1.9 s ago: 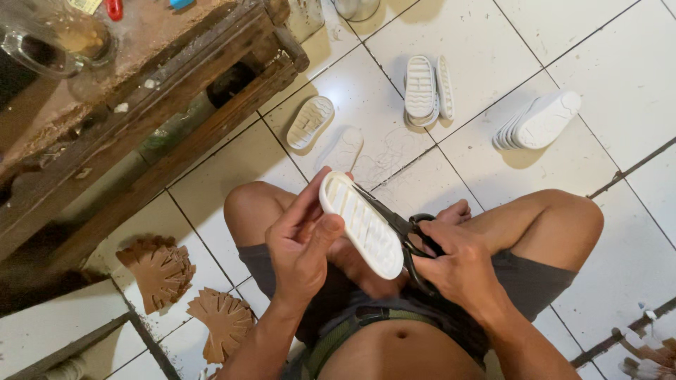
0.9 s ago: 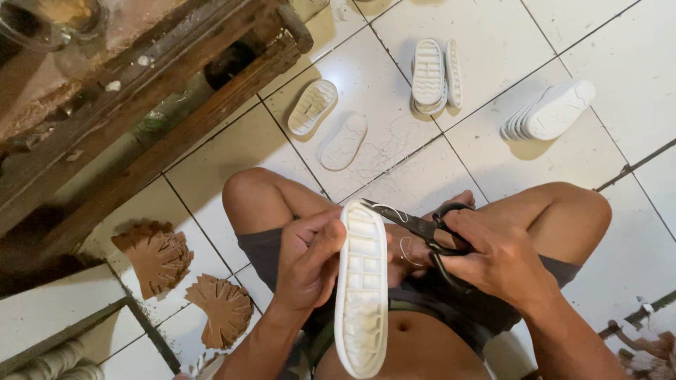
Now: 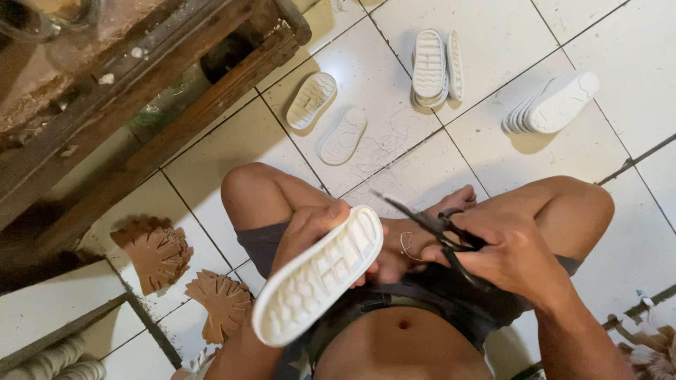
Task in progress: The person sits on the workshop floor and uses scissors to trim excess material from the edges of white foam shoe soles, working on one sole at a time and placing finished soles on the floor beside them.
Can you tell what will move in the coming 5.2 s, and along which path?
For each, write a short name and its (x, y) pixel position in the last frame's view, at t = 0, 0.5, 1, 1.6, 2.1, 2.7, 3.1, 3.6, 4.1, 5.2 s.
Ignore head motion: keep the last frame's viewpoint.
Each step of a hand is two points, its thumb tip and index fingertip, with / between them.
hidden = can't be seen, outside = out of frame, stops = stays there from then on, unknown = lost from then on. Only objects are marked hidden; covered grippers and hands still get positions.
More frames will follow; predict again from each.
black scissors: (438, 231) (432, 180) (424, 241) (420, 239) (413, 237) (436, 201) (429, 231) (425, 224) (430, 227) (434, 232)
white foam shoe sole: (319, 274) (364, 230) (294, 238) (303, 212) (354, 225) (386, 231) (379, 229) (389, 267) (386, 258) (328, 274)
left hand: (340, 209)/(373, 235) (401, 268)/(382, 203) (354, 259)/(305, 192) (349, 256)/(327, 195) (376, 280)/(376, 238) (350, 254)/(356, 173) (350, 234)/(340, 169) (363, 248)/(366, 195) (356, 244)/(362, 188) (349, 196)/(389, 239)
right hand: (430, 254)/(460, 243) (417, 207)/(407, 216) (415, 276)/(442, 241) (411, 271)/(451, 259) (416, 262)/(440, 252) (423, 245)/(414, 241) (435, 255)/(453, 241) (439, 245)/(448, 231) (447, 248)/(456, 235) (435, 263)/(461, 238)

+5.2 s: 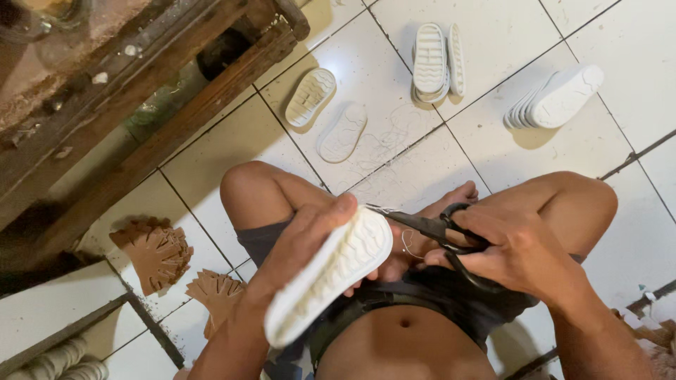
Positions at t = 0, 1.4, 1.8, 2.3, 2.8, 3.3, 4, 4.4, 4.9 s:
black scissors: (436, 230) (437, 236) (439, 233) (453, 198) (439, 215) (438, 215) (476, 156) (427, 197) (419, 210)
white foam shoe sole: (330, 274) (332, 241) (342, 228) (387, 254) (365, 235) (386, 264) (470, 60) stops
white foam shoe sole: (311, 97) (311, 97) (311, 97) (311, 97) (311, 97) (311, 97) (353, 130) (381, 194) (370, 225)
left hand: (349, 196)/(391, 239) (384, 262)/(342, 182) (384, 266)/(371, 206) (407, 277)/(408, 208) (331, 196)/(392, 209) (376, 213)/(417, 242) (354, 150)/(347, 113) (356, 170)/(355, 165) (348, 180)/(385, 198)
right hand: (437, 261)/(464, 236) (431, 267)/(457, 252) (450, 253)/(467, 245) (433, 235)/(431, 230) (442, 233)/(462, 202) (429, 246)/(430, 239) (455, 147)/(446, 156) (405, 208)/(407, 208) (414, 237)/(440, 216)

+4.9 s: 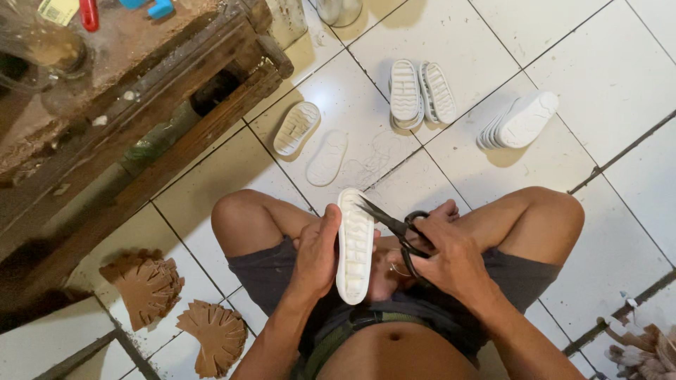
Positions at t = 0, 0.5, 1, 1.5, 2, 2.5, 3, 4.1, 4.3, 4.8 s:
black scissors: (401, 230) (404, 254) (408, 249) (404, 252) (396, 241) (401, 232) (411, 235) (406, 215) (410, 248) (415, 248)
white foam shoe sole: (354, 246) (349, 255) (332, 216) (335, 216) (349, 229) (344, 257) (337, 271) (341, 256) (285, 234) (302, 243)
left hand: (332, 205)/(368, 220) (337, 208)/(370, 216) (283, 211)/(292, 170) (295, 216)/(297, 172) (326, 230)/(323, 190) (327, 231)/(354, 216) (329, 232)/(365, 251) (395, 285)/(372, 213) (346, 261)/(313, 196) (360, 279)/(333, 212)
right hand: (398, 257)/(421, 235) (398, 272)/(405, 261) (405, 284)/(419, 255) (400, 282)/(416, 252) (402, 258)/(412, 236) (401, 245)/(423, 241) (409, 253)/(440, 246) (398, 243)/(394, 249) (401, 286)/(411, 245) (411, 277)/(438, 269)

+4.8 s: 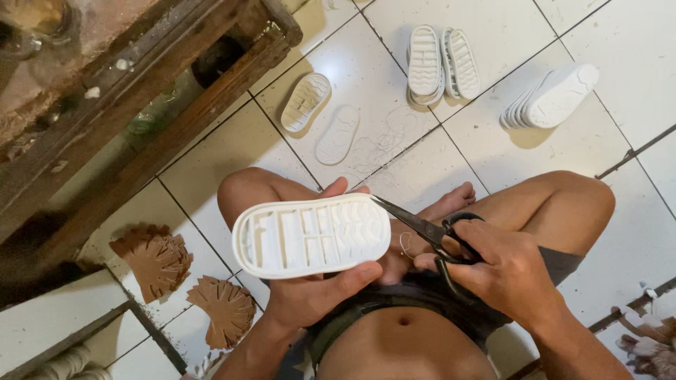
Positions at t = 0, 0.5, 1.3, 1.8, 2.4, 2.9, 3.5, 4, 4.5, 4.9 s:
black scissors: (431, 233) (428, 236) (434, 195) (411, 228) (421, 227) (422, 227) (416, 229) (416, 211) (421, 239) (428, 250)
white foam shoe sole: (312, 235) (335, 224) (371, 226) (366, 235) (370, 266) (369, 279) (352, 292) (338, 274) (288, 203) (313, 283)
left hand: (372, 267)/(345, 194) (372, 277)/(365, 204) (331, 241)/(328, 163) (345, 232)/(328, 176) (331, 235)/(343, 191) (321, 243)/(349, 196) (328, 222)/(367, 238) (374, 227)/(397, 236) (318, 223)/(324, 174) (373, 249)/(365, 213)
right hand: (426, 264)/(455, 257) (426, 265)/(463, 253) (425, 235)/(426, 229) (422, 246)/(442, 238) (431, 240)/(442, 228) (429, 237)/(452, 235) (428, 243)/(443, 231) (400, 248)/(397, 237) (414, 266)/(408, 248) (419, 283)/(447, 248)

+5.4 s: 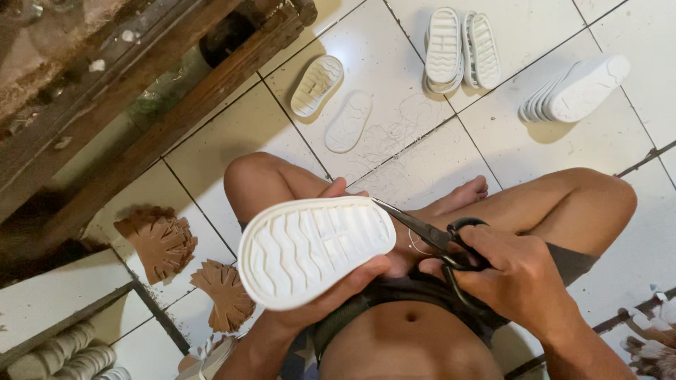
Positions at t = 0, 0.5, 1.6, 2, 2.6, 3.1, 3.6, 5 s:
black scissors: (438, 240) (428, 235) (527, 118) (451, 202) (427, 224) (418, 229) (422, 227) (435, 245)
white foam shoe sole: (316, 250) (366, 238) (496, 51) stops
white foam shoe sole: (317, 85) (317, 85) (317, 85) (318, 86) (330, 184) (375, 219) (378, 264) (359, 301)
left hand: (378, 255)/(362, 209) (386, 304)/(396, 250) (365, 127)/(347, 96) (320, 109)/(300, 75) (285, 180)/(275, 130) (349, 215)/(338, 163) (347, 234)/(353, 192) (351, 233)/(383, 249)
right hand: (430, 264)/(469, 255) (426, 256)/(445, 239) (514, 107)/(490, 118) (437, 203)/(430, 213) (419, 258)/(432, 229) (422, 249)/(437, 234) (431, 239)/(441, 225) (427, 265)/(456, 251)

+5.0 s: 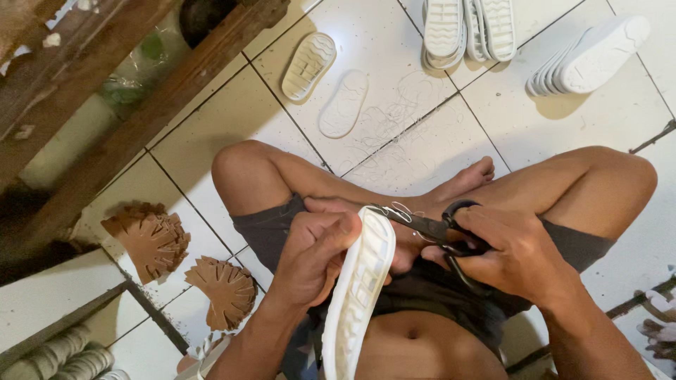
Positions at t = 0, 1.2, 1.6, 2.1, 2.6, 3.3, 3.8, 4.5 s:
black scissors: (439, 230) (446, 244) (445, 242) (440, 242) (443, 210) (441, 226) stops
white foam shoe sole: (359, 292) (313, 243) (314, 221) (357, 218) (376, 243) (397, 228) (385, 270) (350, 289)
left hand: (347, 219)/(384, 236) (385, 259)/(369, 204) (378, 257)/(347, 195) (390, 276)/(384, 230) (399, 317)/(405, 205) (363, 237)/(354, 169) (355, 240)/(372, 195) (351, 211)/(391, 241)
right hand: (432, 251)/(463, 235) (434, 270)/(468, 256) (429, 266)/(464, 244) (426, 265)/(460, 245) (428, 254)/(418, 224) (453, 248)/(461, 226) (433, 247)/(465, 228) (437, 257)/(462, 227)

